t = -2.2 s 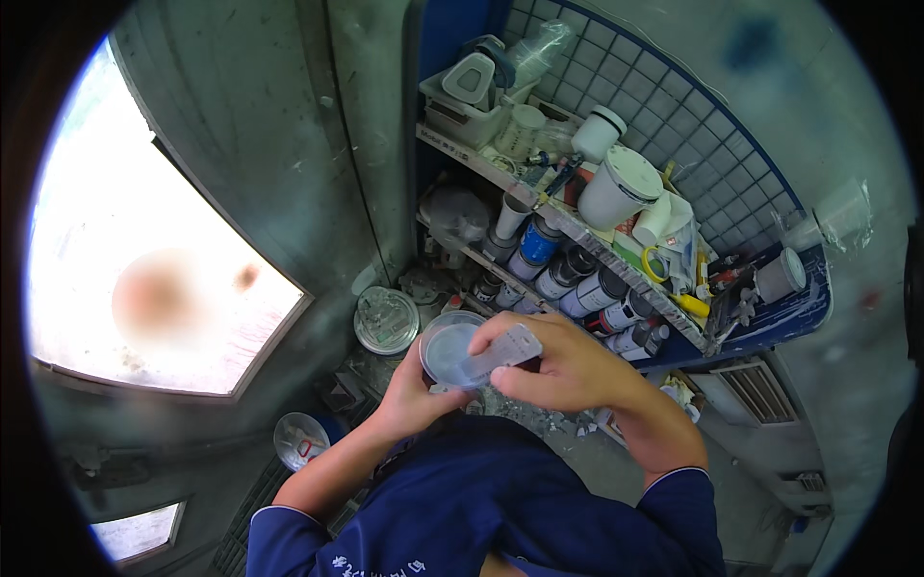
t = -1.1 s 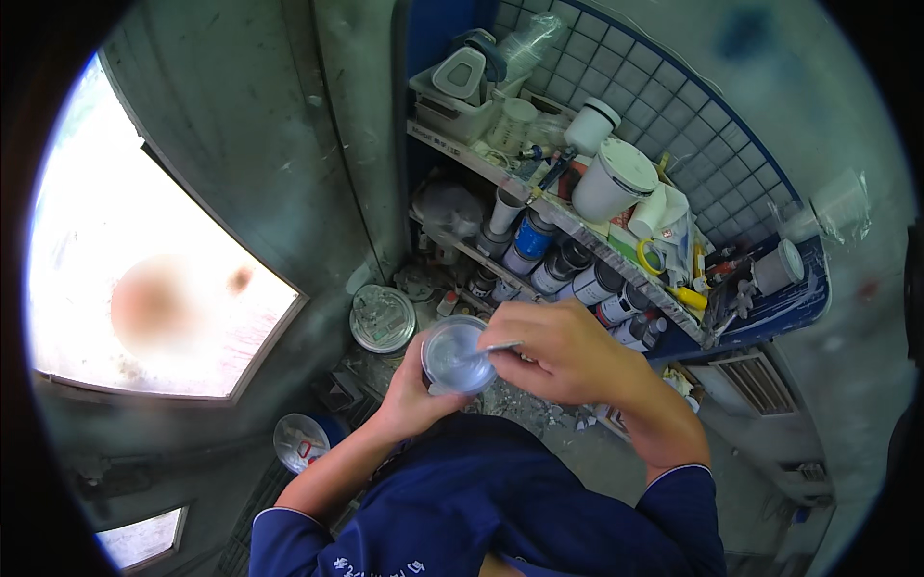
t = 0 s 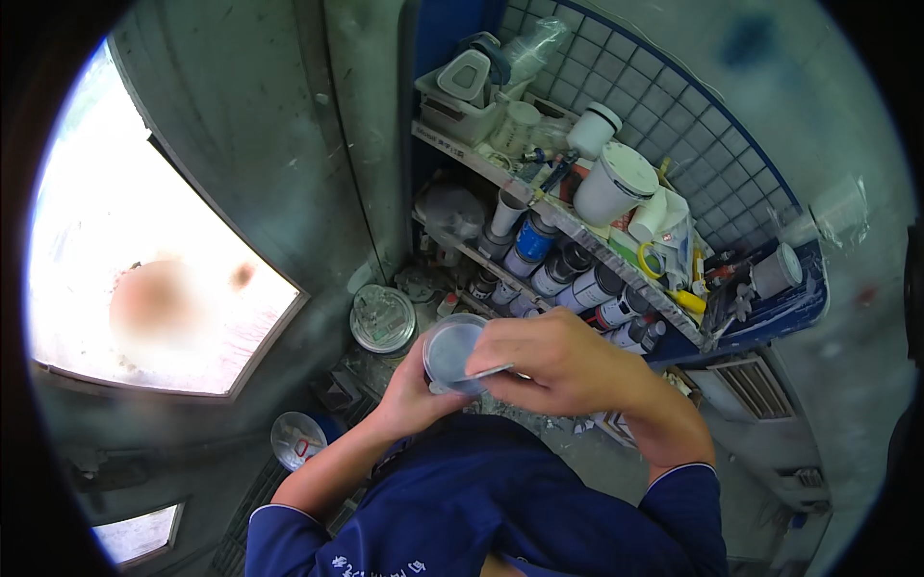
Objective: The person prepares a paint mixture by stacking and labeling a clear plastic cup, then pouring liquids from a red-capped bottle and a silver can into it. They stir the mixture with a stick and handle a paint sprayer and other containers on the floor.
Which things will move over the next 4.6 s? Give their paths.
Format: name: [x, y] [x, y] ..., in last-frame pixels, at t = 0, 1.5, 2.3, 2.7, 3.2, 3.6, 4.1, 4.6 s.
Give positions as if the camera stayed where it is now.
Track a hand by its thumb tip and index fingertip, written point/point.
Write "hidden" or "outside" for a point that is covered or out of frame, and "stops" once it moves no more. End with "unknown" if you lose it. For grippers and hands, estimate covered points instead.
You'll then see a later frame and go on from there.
flat stirring stick: [481, 374] [494, 371] [472, 377] [476, 346] [489, 379] [481, 380] [480, 343] [479, 362]
right hand: [489, 378]/[479, 363] [499, 380]/[489, 365] [489, 380]/[481, 363] [493, 361]/[487, 342] [503, 386]/[494, 370] [495, 383]/[488, 367] [490, 364]/[484, 349] [489, 377]/[479, 359]

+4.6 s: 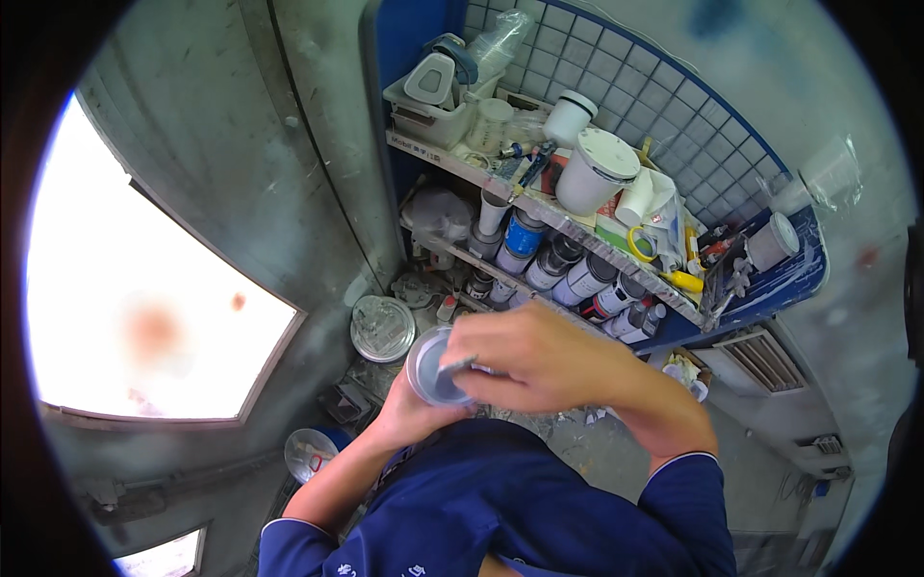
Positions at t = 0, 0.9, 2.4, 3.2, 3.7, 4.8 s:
clear plastic mixing cup: [437, 366] [471, 355] [464, 356] [446, 360] stops
flat stirring stick: [456, 368] [487, 344] [468, 363] [471, 373] [443, 353] [464, 372]
left hand: [471, 414]/[454, 341] [480, 394]/[460, 326] [472, 396]/[456, 325] [466, 405]/[453, 331] stops
right hand: [468, 381]/[456, 364] [489, 357]/[479, 341] [476, 368]/[459, 355] [474, 381]/[462, 362] [453, 371]/[442, 358] [468, 379]/[456, 369]

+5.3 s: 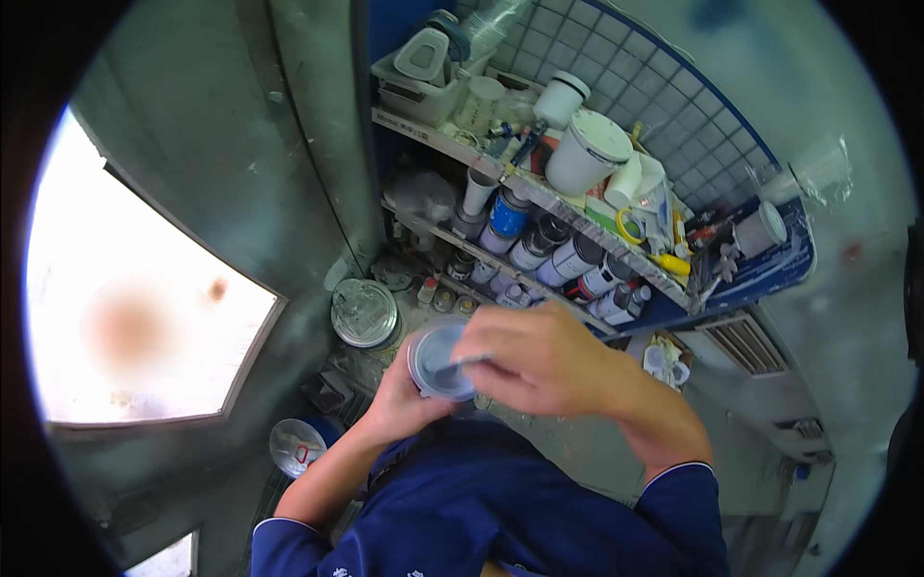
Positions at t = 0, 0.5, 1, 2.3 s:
clear plastic mixing cup: [443, 362] [472, 393] [544, 425] [568, 459]
flat stirring stick: [463, 364] [511, 392] [606, 467] [654, 511]
left hand: [462, 402]/[447, 330] [474, 430]/[474, 368] [542, 463]/[543, 398] [582, 489]/[573, 447]
right hand: [473, 373]/[464, 357] [521, 408]/[503, 391] [613, 463]/[604, 460] [654, 515]/[656, 505]

